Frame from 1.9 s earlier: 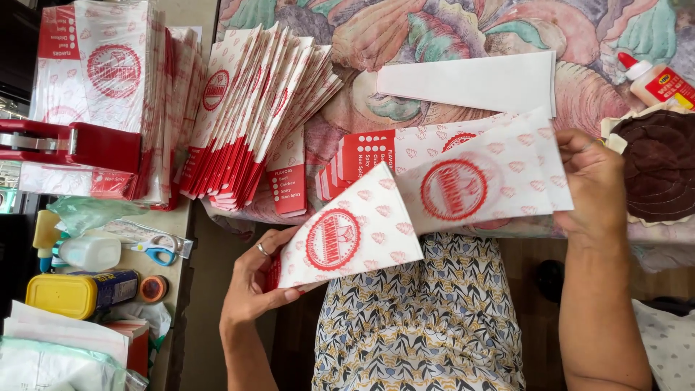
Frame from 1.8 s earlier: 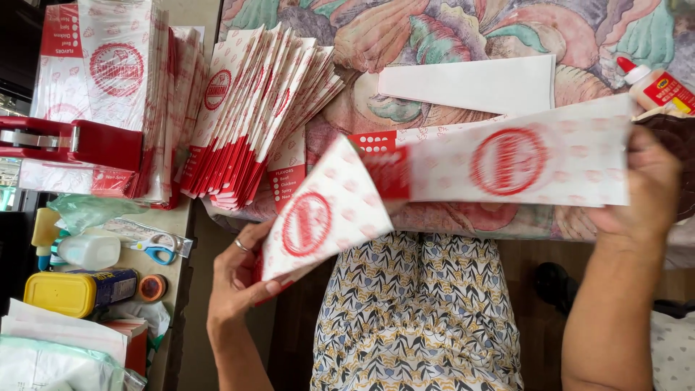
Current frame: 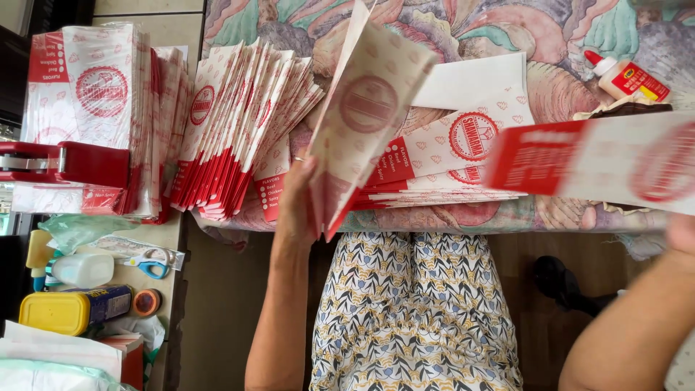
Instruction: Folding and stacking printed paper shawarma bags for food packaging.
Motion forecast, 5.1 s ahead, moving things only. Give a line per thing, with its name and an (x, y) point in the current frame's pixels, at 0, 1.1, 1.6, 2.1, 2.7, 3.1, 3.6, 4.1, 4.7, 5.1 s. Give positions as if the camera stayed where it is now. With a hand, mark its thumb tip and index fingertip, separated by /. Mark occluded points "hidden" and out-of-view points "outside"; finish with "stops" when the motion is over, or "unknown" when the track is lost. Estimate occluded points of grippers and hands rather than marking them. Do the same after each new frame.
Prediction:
bunch of printed shawarma bags: (358, 125) (336, 158) (384, 188) (402, 200) (224, 227) (353, 230) (387, 232) (231, 241) (388, 235) (323, 246)
printed paper shawarma bag: hidden hidden hidden hidden (431, 146) (421, 160) (421, 160) hidden hidden hidden
printed paper shawarma bag: hidden hidden hidden hidden hidden hidden (484, 213) (433, 162) (413, 158) (413, 158)
left hand: (315, 159)/(328, 145) (292, 247)/(293, 184) (337, 254)/(336, 210) (361, 257)/(338, 199) (212, 296)/(190, 262) (302, 292)/(302, 230) (341, 283)/(333, 223) (215, 309)/(190, 260) (343, 291)/(333, 227) (284, 292)/(280, 241)

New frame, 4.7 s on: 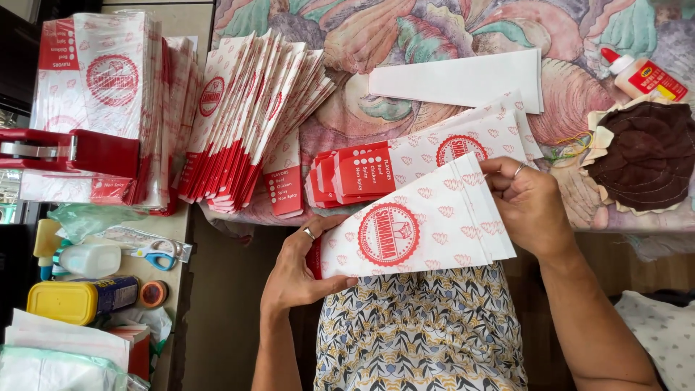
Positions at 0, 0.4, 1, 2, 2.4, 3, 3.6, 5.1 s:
bunch of printed shawarma bags: (400, 230) (335, 240) (184, 189) (403, 166) (384, 170) (382, 182) (400, 196) hidden
printed paper shawarma bag: hidden (451, 198) (462, 162) hidden hidden hidden hidden hidden
printed paper shawarma bag: hidden hidden hidden (625, 162) (561, 154) (474, 144) (423, 140) hidden
stack of flattened shawarma bags: (410, 165) (410, 165) (410, 165) (410, 165) (410, 165) (410, 165) (410, 165) (428, 155)
left hand: (354, 285)/(345, 221) (295, 285)/(292, 235) (239, 275)/(244, 224) (358, 193)/(355, 159) (332, 212)/(335, 157) (331, 245)/(331, 180) (357, 244)/(347, 176) (405, 199)/(413, 105)
right hand: (469, 192)/(468, 172) (510, 159)/(521, 133) (558, 138)/(572, 114) (659, 134)/(686, 112) unknown

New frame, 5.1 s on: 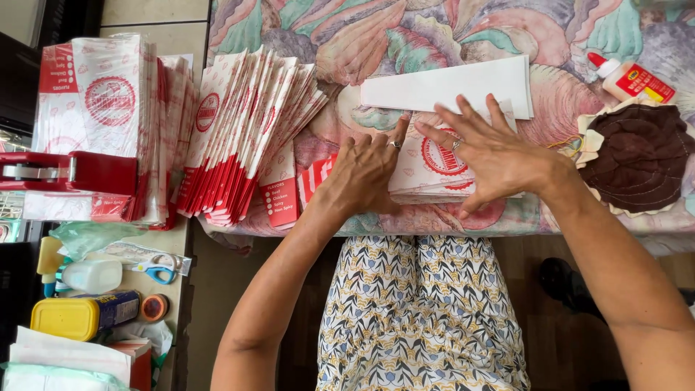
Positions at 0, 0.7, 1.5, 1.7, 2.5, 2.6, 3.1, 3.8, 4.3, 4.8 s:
bunch of printed shawarma bags: hidden hidden hidden hidden (199, 132) (204, 132) (216, 145) (402, 224) (391, 230) (270, 244)
printed paper shawarma bag: hidden hidden hidden hidden hidden hidden hidden hidden (494, 195) (422, 168)
left hand: (399, 208)/(403, 116) (362, 206)/(383, 156) (399, 191)/(397, 151) (399, 190)/(397, 151) (211, 134)/(200, 132) (224, 135)/(219, 149) (244, 155)/(195, 135) (387, 266)/(380, 198) (370, 271)/(363, 202) (268, 293)/(236, 235)
right hand: (463, 219)/(420, 123) (468, 217)/(415, 141) (404, 189)/(397, 147) (413, 192)/(412, 143) (473, 199)/(482, 127) (480, 197)/(487, 125) (468, 198)/(469, 141) (472, 185)/(473, 167) (484, 178)/(484, 165) (522, 146)/(521, 135)

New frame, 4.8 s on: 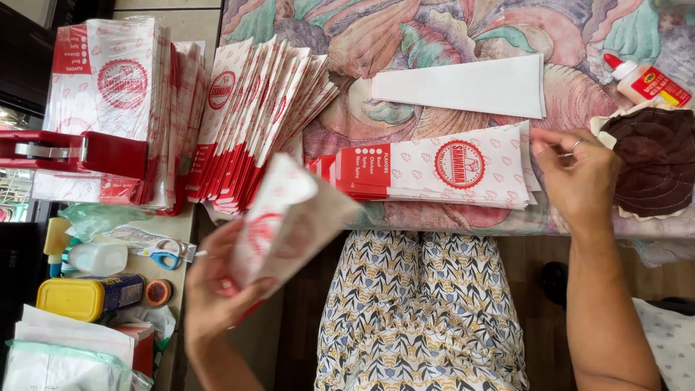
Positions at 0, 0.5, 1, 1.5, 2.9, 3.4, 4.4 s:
bunch of printed shawarma bags: (277, 234) (395, 237) (369, 233) (348, 229) (378, 221) (328, 228) (385, 232)
printed paper shawarma bag: hidden hidden (453, 220) (446, 190) (449, 150) hidden hidden
printed paper shawarma bag: hidden hidden hidden hidden hidden (450, 174) (430, 161)
left hand: (273, 281)/(244, 223) (375, 283)/(369, 213) (343, 272)/(334, 217) (330, 271)/(316, 216) (358, 274)/(344, 199) (312, 279)/(293, 215) (366, 284)/(354, 206)
right hand: (534, 146)/(532, 134) (468, 202)/(465, 187) (503, 169)/(504, 164) (503, 163)/(507, 149) (447, 192)/(451, 174) (521, 144)/(527, 134) (472, 200)/(468, 174)

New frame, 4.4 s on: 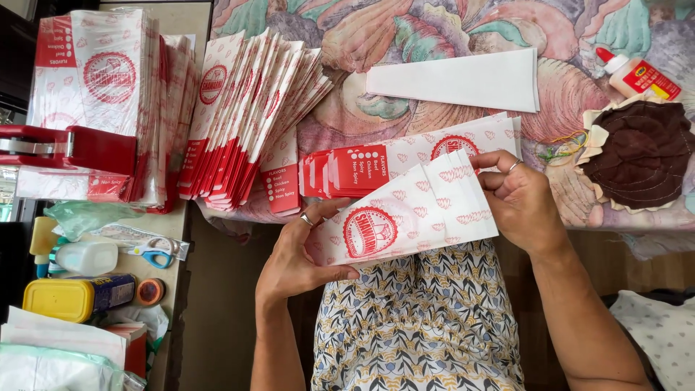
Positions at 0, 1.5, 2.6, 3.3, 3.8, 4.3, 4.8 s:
bunch of printed shawarma bags: (380, 226) (377, 227) (324, 234) (347, 235) (309, 235) (269, 235) (311, 204)
printed paper shawarma bag: (465, 198) (429, 152) hidden hidden hidden hidden hidden
printed paper shawarma bag: hidden hidden hidden (428, 212) (464, 185) (440, 164) hidden
printed paper shawarma bag: hidden hidden hidden hidden (384, 201) (301, 213) (456, 173)
left hand: (361, 278)/(349, 199) (345, 274)/(336, 210) (291, 293)/(273, 226) (332, 275)/(324, 217) (290, 276)/(274, 223) (227, 305)/(193, 251) (299, 258)/(279, 179)
right hand: (466, 193)/(462, 167) (455, 202)/(458, 176) (503, 163)/(502, 153) (478, 192)/(480, 171) (524, 153)/(537, 136) (554, 141)/(549, 132) (529, 159)/(538, 141)

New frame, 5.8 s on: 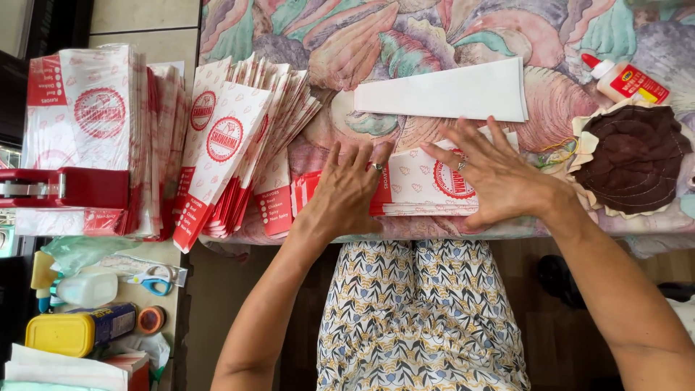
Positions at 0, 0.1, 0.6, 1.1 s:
stack of flattened shawarma bags: (410, 185) (410, 185) (404, 176) (398, 170)
left hand: (383, 231)/(388, 142) (368, 211)/(381, 141) (426, 220)/(403, 146) (399, 203)/(388, 154)
right hand: (461, 237)/(425, 142) (458, 231)/(423, 147) (411, 223)/(408, 144) (409, 202)/(408, 147)

